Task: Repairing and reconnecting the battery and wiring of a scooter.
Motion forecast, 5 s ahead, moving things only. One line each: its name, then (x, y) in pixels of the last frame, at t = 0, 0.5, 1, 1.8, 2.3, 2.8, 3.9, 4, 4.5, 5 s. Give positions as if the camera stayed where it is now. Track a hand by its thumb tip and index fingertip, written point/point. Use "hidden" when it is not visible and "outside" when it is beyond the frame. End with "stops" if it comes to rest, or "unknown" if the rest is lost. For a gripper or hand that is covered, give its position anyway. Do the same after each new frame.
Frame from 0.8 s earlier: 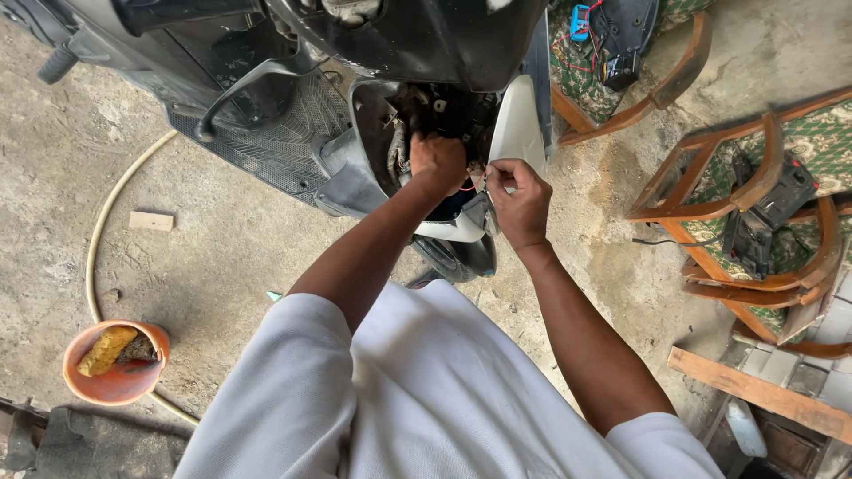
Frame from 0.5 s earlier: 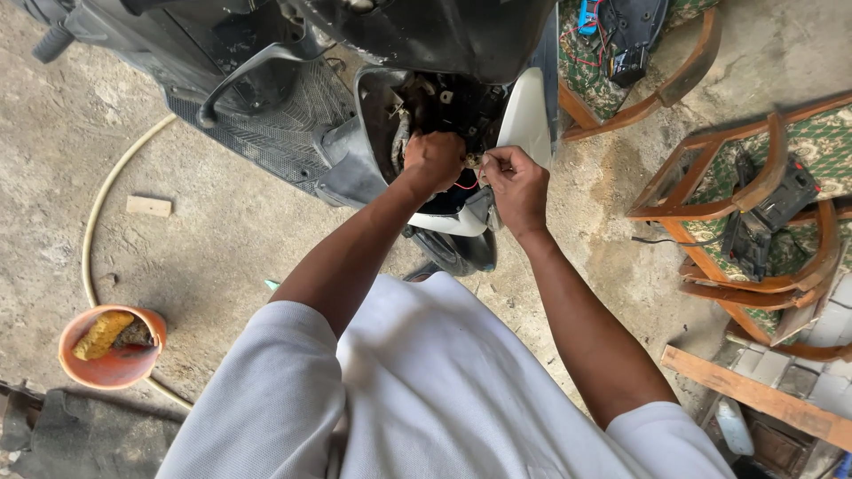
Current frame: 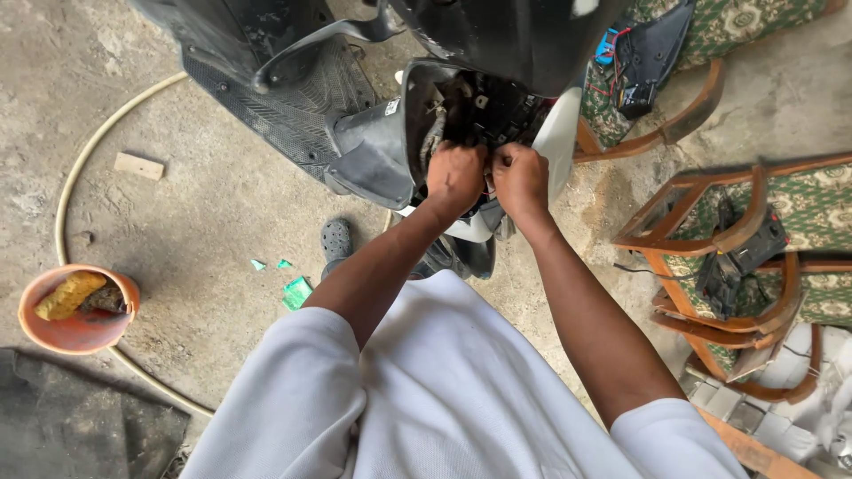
red and black wires with connector: (489, 170) (493, 158) (500, 159) (501, 139) (501, 137) stops
left hand: (479, 171)/(481, 165) (480, 157)/(483, 157) (484, 154)/(489, 153) (481, 132)/(481, 127) (483, 131)/(479, 124) (484, 126)/(481, 120) (483, 117)/(484, 117) (485, 117)/(484, 116) (485, 113)/(477, 92) (485, 120)/(481, 110)
right hand: (494, 153)/(493, 157) (503, 140)/(502, 141) (515, 137)/(508, 134) (518, 125)/(514, 130) (523, 120)/(520, 124) (519, 118)/(514, 120) (519, 112)/(516, 118) (520, 111)/(513, 115) (522, 113)/(520, 113) (519, 122)/(517, 121)

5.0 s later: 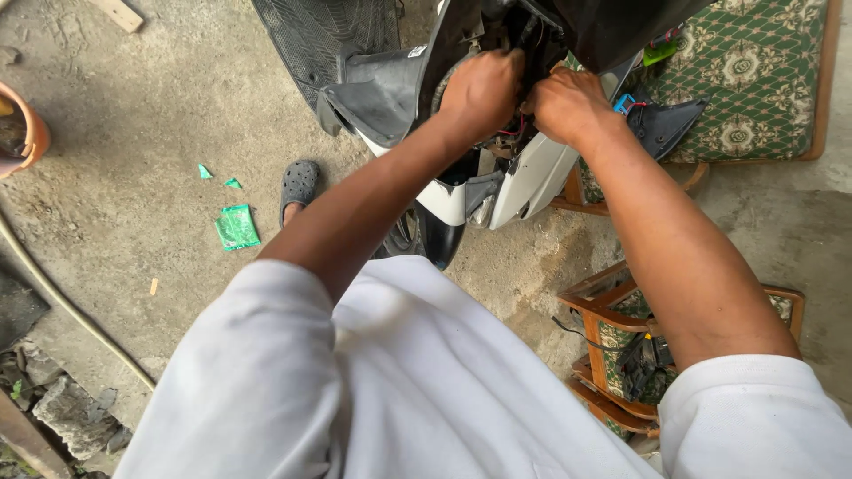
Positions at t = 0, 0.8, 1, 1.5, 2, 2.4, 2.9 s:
left hand: (512, 88)/(511, 77) (507, 121)/(504, 123) (507, 120)/(504, 124) (512, 114)/(516, 110) (510, 118)/(510, 126) (512, 119)/(511, 119) (506, 127)/(506, 132)
right hand: (537, 112)/(534, 112) (550, 110)/(538, 112) (551, 111)/(540, 116) (560, 119)/(552, 123) (561, 119)/(555, 123) (564, 122)/(559, 127) (551, 116)/(546, 119)

